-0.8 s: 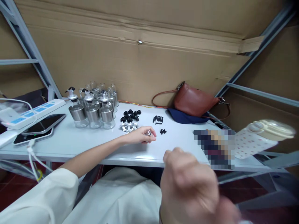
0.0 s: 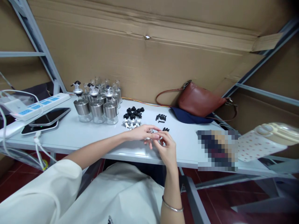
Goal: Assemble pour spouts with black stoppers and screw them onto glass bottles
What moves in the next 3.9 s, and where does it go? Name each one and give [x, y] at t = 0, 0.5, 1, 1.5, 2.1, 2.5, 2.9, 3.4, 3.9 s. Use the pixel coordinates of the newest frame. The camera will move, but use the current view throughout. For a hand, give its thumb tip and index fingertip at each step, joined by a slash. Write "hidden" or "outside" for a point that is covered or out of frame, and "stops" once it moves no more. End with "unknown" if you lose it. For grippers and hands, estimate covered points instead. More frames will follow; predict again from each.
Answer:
silver pour spout: [153, 133] [155, 132] [155, 133] [155, 136] [156, 133] [158, 133] [166, 131] [160, 133] [163, 134]
left hand: [161, 137]/[164, 133] [159, 132]/[156, 131] [160, 135]/[158, 131] [163, 134]/[157, 137] [161, 134]/[156, 131] [162, 140]/[163, 131] [132, 111]/[134, 112] [133, 113]/[132, 116] [150, 118]/[148, 122]
right hand: [155, 137]/[153, 137] [164, 134]/[165, 132] [161, 134]/[161, 133] [158, 136]/[154, 136] [155, 138]/[156, 134] [156, 137]/[157, 135] [165, 134]/[169, 128] [160, 134]/[160, 129] [161, 136]/[159, 131]

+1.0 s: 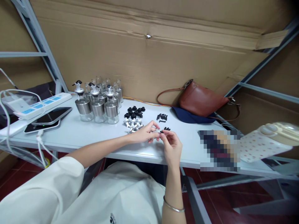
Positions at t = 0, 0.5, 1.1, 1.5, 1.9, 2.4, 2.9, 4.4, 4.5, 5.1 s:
silver pour spout: [156, 132] [155, 135] [157, 132] [159, 132] [166, 130] [161, 132] [163, 133] [164, 128] stops
black ribbed stopper: hidden hidden hidden hidden hidden hidden [153, 123] [160, 129] [160, 129] [159, 126]
left hand: [161, 134]/[159, 130] [163, 133]/[158, 136] [162, 133]/[157, 130] [162, 139]/[164, 130] [132, 110]/[135, 111] [133, 113]/[132, 116] [150, 117]/[148, 121] [160, 128]/[156, 126] [159, 129]/[156, 126] [158, 127]/[153, 125]
right hand: [161, 133]/[162, 132] [159, 135]/[155, 135] [155, 137]/[156, 133] [157, 136]/[157, 134] [165, 133]/[169, 127] [161, 134]/[160, 128] [161, 135]/[159, 130] [158, 133]/[160, 127] [158, 132]/[160, 127] [165, 131]/[162, 127]

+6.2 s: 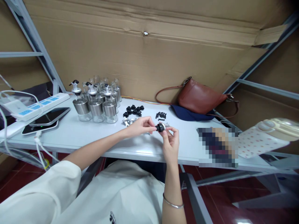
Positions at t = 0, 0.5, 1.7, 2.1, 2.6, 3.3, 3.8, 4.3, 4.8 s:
silver pour spout: [164, 127] [163, 128] [160, 130] [159, 131] [159, 131] [157, 133] [156, 135] [158, 133] [162, 133]
black ribbed stopper: [160, 128] [159, 128] [159, 131] [158, 132] [158, 133] [156, 134] [155, 136] [158, 134] [163, 138]
left hand: [159, 130]/[152, 128] [159, 134]/[154, 129] [158, 135]/[158, 129] [160, 135]/[156, 131] [159, 135]/[155, 131] [154, 138]/[155, 132] [155, 141]/[151, 132] [157, 139]/[156, 128] [124, 103]/[123, 100]
right hand: [165, 130]/[166, 130] [159, 131]/[160, 124] [158, 134]/[158, 130] [159, 134]/[157, 130] [159, 134]/[157, 130] [156, 136]/[157, 132] [155, 139]/[156, 135] [159, 134]/[160, 133] [162, 134]/[163, 134]

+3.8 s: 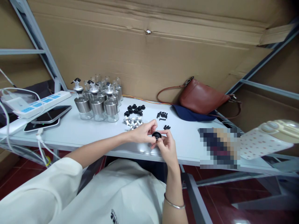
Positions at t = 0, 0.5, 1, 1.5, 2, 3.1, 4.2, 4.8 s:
silver pour spout: [157, 134] [159, 132] [163, 133] [160, 135] [155, 133] [147, 128] [147, 131] [146, 132]
black ribbed stopper: [156, 136] [159, 134] [164, 138] [161, 140] [160, 136] [148, 134] [148, 137] [145, 137]
black spout lever: hidden hidden hidden hidden hidden [159, 113] [147, 123] [147, 125]
left hand: [156, 140]/[153, 131] [158, 139]/[158, 128] [126, 102]/[125, 98] [150, 133]/[155, 129] [151, 132]/[152, 132] [146, 124]/[141, 117] [148, 126]/[143, 121] [147, 126]/[144, 122]
right hand: [156, 138]/[158, 135] [160, 134]/[161, 133] [164, 134]/[164, 133] [160, 137]/[163, 137] [163, 133]/[162, 132] [163, 116]/[161, 117] [154, 124]/[152, 127] [144, 137]/[148, 124]

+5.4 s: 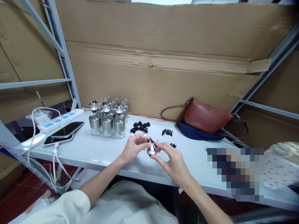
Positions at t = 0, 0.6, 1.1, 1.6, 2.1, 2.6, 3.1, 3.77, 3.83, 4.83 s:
silver pour spout: [151, 150] [153, 151] [153, 152] [154, 151] [155, 153] [158, 150] [160, 156] [165, 154] [167, 155] [173, 153]
black ribbed stopper: [152, 156] [153, 157] [154, 159] [154, 159] [157, 159] [162, 156] [161, 162] [166, 159] [168, 160] [174, 157]
black spout lever: [151, 142] [152, 144] [152, 144] [152, 144] [153, 145] [152, 144] [158, 147] [162, 146] [165, 146] [172, 144]
left hand: [153, 145]/[150, 140] [154, 147]/[151, 142] [155, 148]/[153, 138] [154, 148]/[152, 143] [154, 149]/[151, 145] [152, 146]/[153, 142] [135, 103]/[138, 99] unknown
right hand: [152, 154]/[152, 144] [157, 148]/[152, 145] [159, 148]/[151, 144] [153, 153]/[152, 145] [152, 156]/[153, 146] [157, 154]/[154, 142] [157, 157]/[158, 157] [160, 156]/[159, 154] [162, 155]/[161, 155] [175, 153]/[169, 148]

